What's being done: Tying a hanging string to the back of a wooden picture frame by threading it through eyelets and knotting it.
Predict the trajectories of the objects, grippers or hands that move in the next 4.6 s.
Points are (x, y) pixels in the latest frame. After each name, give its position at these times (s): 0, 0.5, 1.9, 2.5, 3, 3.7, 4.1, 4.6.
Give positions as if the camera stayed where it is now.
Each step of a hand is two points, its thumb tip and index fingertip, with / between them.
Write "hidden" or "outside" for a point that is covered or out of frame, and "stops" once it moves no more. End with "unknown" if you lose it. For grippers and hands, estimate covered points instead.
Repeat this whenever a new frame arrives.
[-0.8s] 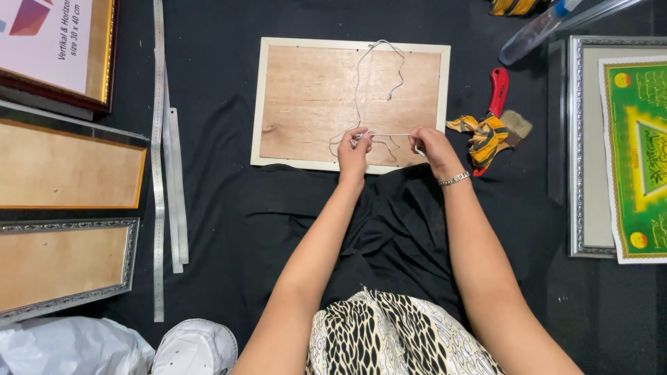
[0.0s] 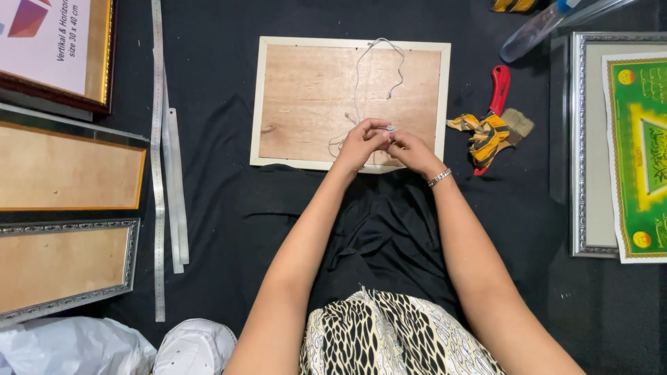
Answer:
thin white string: (373, 132) (358, 156) (362, 164) (364, 163) (370, 150) (413, 126) (397, 133) (388, 136)
left hand: (390, 133)/(389, 121) (342, 146)/(344, 141) (353, 163)/(358, 159) (351, 154)/(351, 150) (370, 149)/(370, 148) (328, 149)/(326, 150) (339, 141)/(341, 148) (336, 148)/(331, 134)
right hand: (388, 148)/(382, 143) (435, 119)/(457, 91) (370, 171)/(374, 164) (379, 167)/(384, 162) (364, 165)/(369, 160) (505, 99)/(492, 106) (414, 127)/(414, 119) (377, 174)/(380, 166)

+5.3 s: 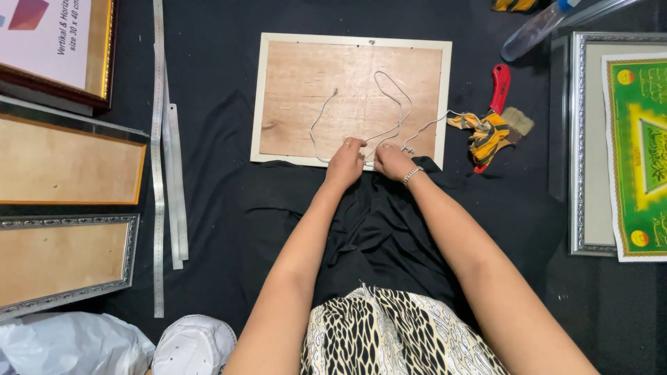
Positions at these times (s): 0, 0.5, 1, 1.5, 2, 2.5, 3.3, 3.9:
thin white string: (384, 139) (405, 135) (384, 137) (364, 141) (416, 123) (399, 117) (436, 116) (428, 120)
left hand: (358, 159)/(365, 144) (368, 164)/(368, 160) (364, 145)/(366, 145) (346, 135)/(351, 130) (378, 163)/(377, 156) (359, 142)/(363, 137) (355, 146)/(355, 145) (353, 142)/(353, 140)
right hand: (374, 165)/(380, 159) (486, 91)/(497, 90) (362, 159)/(357, 150) (360, 166)/(358, 167) (467, 92)/(464, 88) (385, 152)/(378, 143) (506, 90)/(491, 97) (437, 120)/(459, 103)

